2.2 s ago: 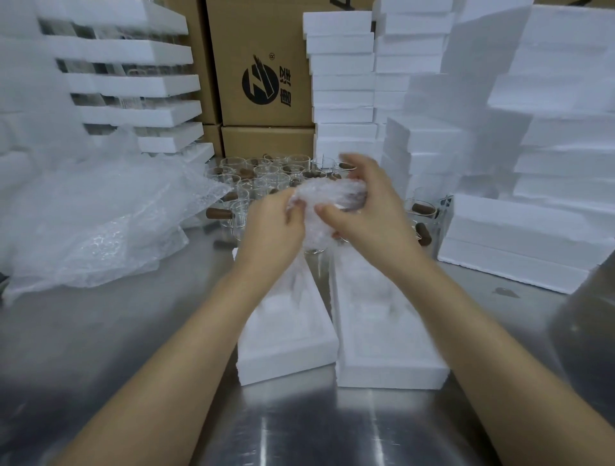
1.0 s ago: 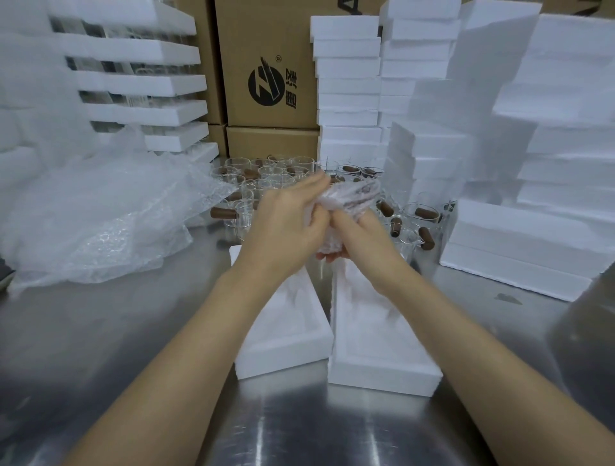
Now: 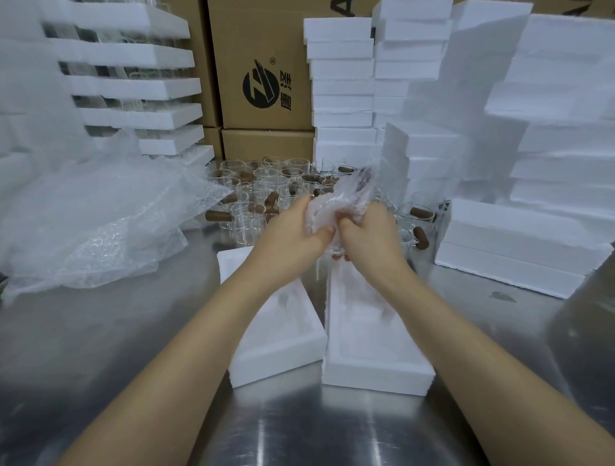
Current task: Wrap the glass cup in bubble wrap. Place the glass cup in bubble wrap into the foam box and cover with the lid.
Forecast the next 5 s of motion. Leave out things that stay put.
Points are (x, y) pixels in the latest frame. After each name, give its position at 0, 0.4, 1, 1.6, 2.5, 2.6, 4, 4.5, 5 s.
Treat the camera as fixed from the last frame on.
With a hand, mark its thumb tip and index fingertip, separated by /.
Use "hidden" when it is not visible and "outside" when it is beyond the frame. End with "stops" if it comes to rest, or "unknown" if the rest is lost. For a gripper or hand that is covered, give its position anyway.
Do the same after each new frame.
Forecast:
bubble-wrapped glass cup with wooden handle: (334, 209) (313, 213) (308, 192) (310, 213) (300, 220) (308, 215) (330, 221) (314, 234) (286, 248)
white foam box base: (275, 321) (275, 321) (275, 321) (275, 321) (275, 321) (275, 321) (275, 321) (294, 274) (310, 280)
left hand: (329, 223)/(322, 195) (282, 226)/(291, 234) (279, 203)/(296, 203) (303, 197)/(297, 168) (281, 198)/(287, 213) (296, 188)/(304, 202) (293, 196)/(281, 218) (242, 266)/(221, 279) (257, 233)/(254, 263)
right hand: (347, 217)/(334, 225) (304, 232)/(317, 245) (306, 201)/(311, 184) (307, 216)/(309, 190) (300, 209)/(317, 190) (315, 197)/(322, 192) (340, 195)/(340, 210) (316, 216)/(316, 229) (297, 255)/(294, 249)

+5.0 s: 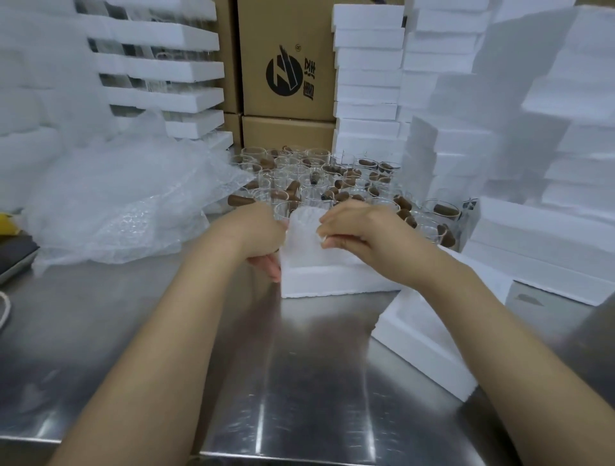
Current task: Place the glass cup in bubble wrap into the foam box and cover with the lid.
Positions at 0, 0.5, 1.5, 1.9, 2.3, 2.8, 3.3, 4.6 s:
bubble-wrapped glass cup with wooden handle: (312, 235) (324, 239) (324, 239) (324, 239) (324, 239) (324, 239) hidden hidden
white foam box base: (338, 269) (349, 265) (349, 265) (349, 265) (349, 265) (349, 265) (349, 265) (348, 279)
white foam box lid: (437, 327) (437, 327) (437, 327) (447, 315) (423, 256) (392, 182) (350, 227) (347, 234)
left hand: (283, 220)/(277, 250) (338, 193)/(325, 207) (306, 180)/(287, 217) (288, 202)/(270, 230) (286, 165)/(296, 182) (318, 146)/(332, 173) (287, 194)/(287, 225) (303, 207)/(292, 238)
right hand: (324, 243)/(319, 237) (364, 200)/(350, 185) (413, 237)/(404, 235) (416, 297)/(389, 287) unknown

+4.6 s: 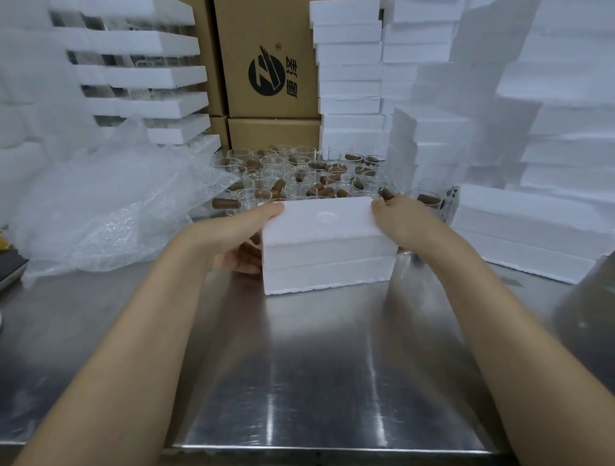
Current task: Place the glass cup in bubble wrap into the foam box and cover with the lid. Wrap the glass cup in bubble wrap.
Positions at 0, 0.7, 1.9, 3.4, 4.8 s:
white foam box base: (329, 272) (321, 246) (362, 206) (543, 199) (543, 199)
white foam box lid: (328, 229) (318, 200) (360, 155) (550, 162) (550, 162)
left hand: (283, 205)/(277, 236) (271, 174)/(292, 198) (284, 128)/(309, 142) (498, 102)/(459, 128) (259, 106)/(293, 156)
right hand: (378, 199)/(377, 212) (368, 176)/(349, 194) (423, 143)/(403, 160) outside (440, 79)/(455, 65)

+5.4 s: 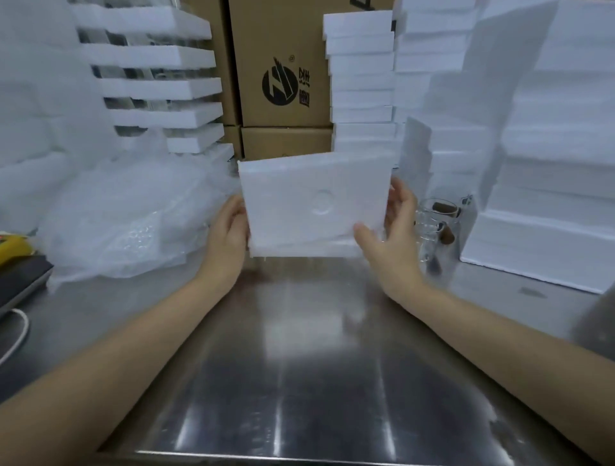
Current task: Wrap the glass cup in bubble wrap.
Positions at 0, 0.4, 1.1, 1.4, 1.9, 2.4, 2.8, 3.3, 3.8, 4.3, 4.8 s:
white foam box half: (317, 200) (309, 267) (353, 317) (353, 317) (353, 317) (363, 315) (361, 299) (347, 292) (330, 307) stops
white foam box half: (306, 248) (302, 218) (343, 246) (345, 255) (334, 253) (335, 249) (337, 243) (330, 239) (337, 248) stops
glass cup with wooden handle: hidden hidden hidden hidden hidden (417, 240) (415, 239) (411, 234) (368, 188) (353, 202) (357, 217)
left hand: (247, 208)/(269, 195) (258, 218)/(261, 209) (287, 266)/(292, 207) (280, 287)/(293, 210) (291, 284)/(308, 227) (311, 282)/(320, 254) (314, 274)/(319, 259) (305, 266)/(312, 254) (366, 178)/(381, 211) (343, 208)/(346, 197) (344, 222)/(347, 195)
right hand: (355, 224)/(385, 180) (357, 270)/(345, 243) (368, 252)/(361, 246) (368, 249)/(361, 251) (360, 268)/(343, 257) (418, 213)/(409, 215) (420, 235)/(410, 241) (418, 226)/(407, 230) (374, 203)/(367, 197) (345, 232)/(366, 176) (345, 241)/(361, 193)

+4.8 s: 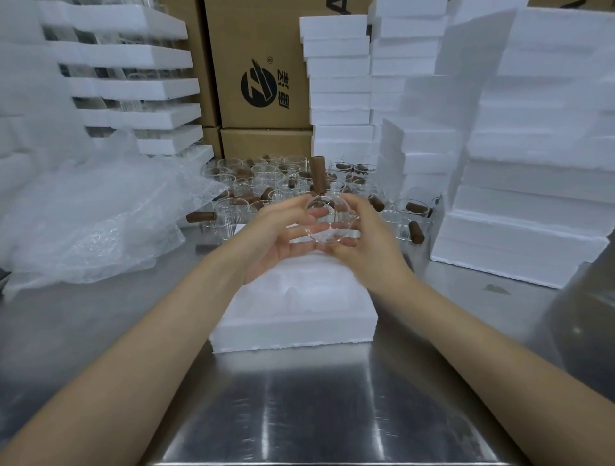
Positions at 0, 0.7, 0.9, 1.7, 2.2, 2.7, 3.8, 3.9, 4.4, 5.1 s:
glass cup with wooden handle: (328, 217) (328, 199) (339, 200) (326, 205) (325, 208) (322, 204) (316, 202) (319, 203) (322, 208) (321, 212)
left hand: (314, 222)/(318, 195) (294, 192)/(310, 208) (300, 194)/(308, 212) (282, 190)/(293, 189) (329, 188)/(295, 178) (307, 193)/(317, 192) (310, 196)/(316, 197) (310, 189)/(317, 196) (160, 210)/(135, 198) (188, 188)/(161, 210)
right hand: (317, 241)/(331, 193) (352, 179)/(319, 208) (359, 182)/(323, 217) (339, 197)/(323, 210) (327, 206)/(309, 217) (333, 214)/(338, 211) (340, 202)/(337, 196) (345, 200)/(340, 196) (347, 203)/(343, 203) (347, 205)/(341, 207)

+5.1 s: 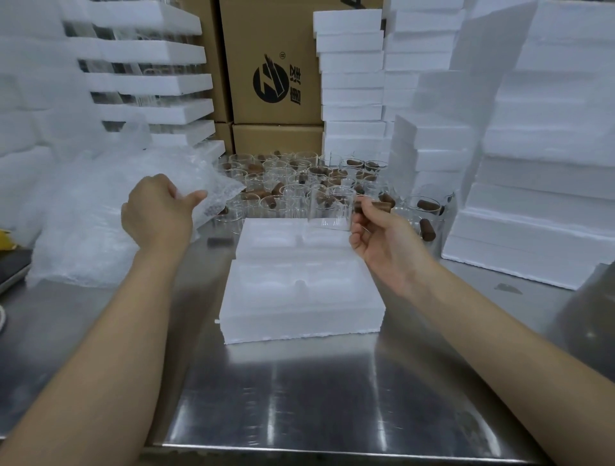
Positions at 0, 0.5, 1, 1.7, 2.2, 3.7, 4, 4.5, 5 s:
glass cup with wooden handle: (332, 208) (346, 201) (365, 183) (377, 174) (371, 178) (371, 194) (371, 194) (335, 221) (341, 195)
bubble wrap sheet: (163, 192) (286, 153) (280, 192) (281, 197) (283, 203) (290, 207) (292, 210) (293, 211) (304, 174)
left hand: (202, 182)/(175, 203) (290, 216)/(283, 218) (307, 236)/(283, 223) (310, 232)/(308, 238) (240, 190)/(237, 195) (311, 242)/(308, 249) (306, 216)/(309, 228) (303, 188)/(308, 196) (345, 206)/(342, 213)
right hand: (358, 201)/(352, 203) (370, 200)/(365, 203) (394, 188)/(394, 192) (406, 181)/(405, 188) (401, 184)/(401, 191) (402, 185)/(409, 200) (399, 183)/(403, 197) (364, 186)/(355, 200) (351, 203)/(351, 204)

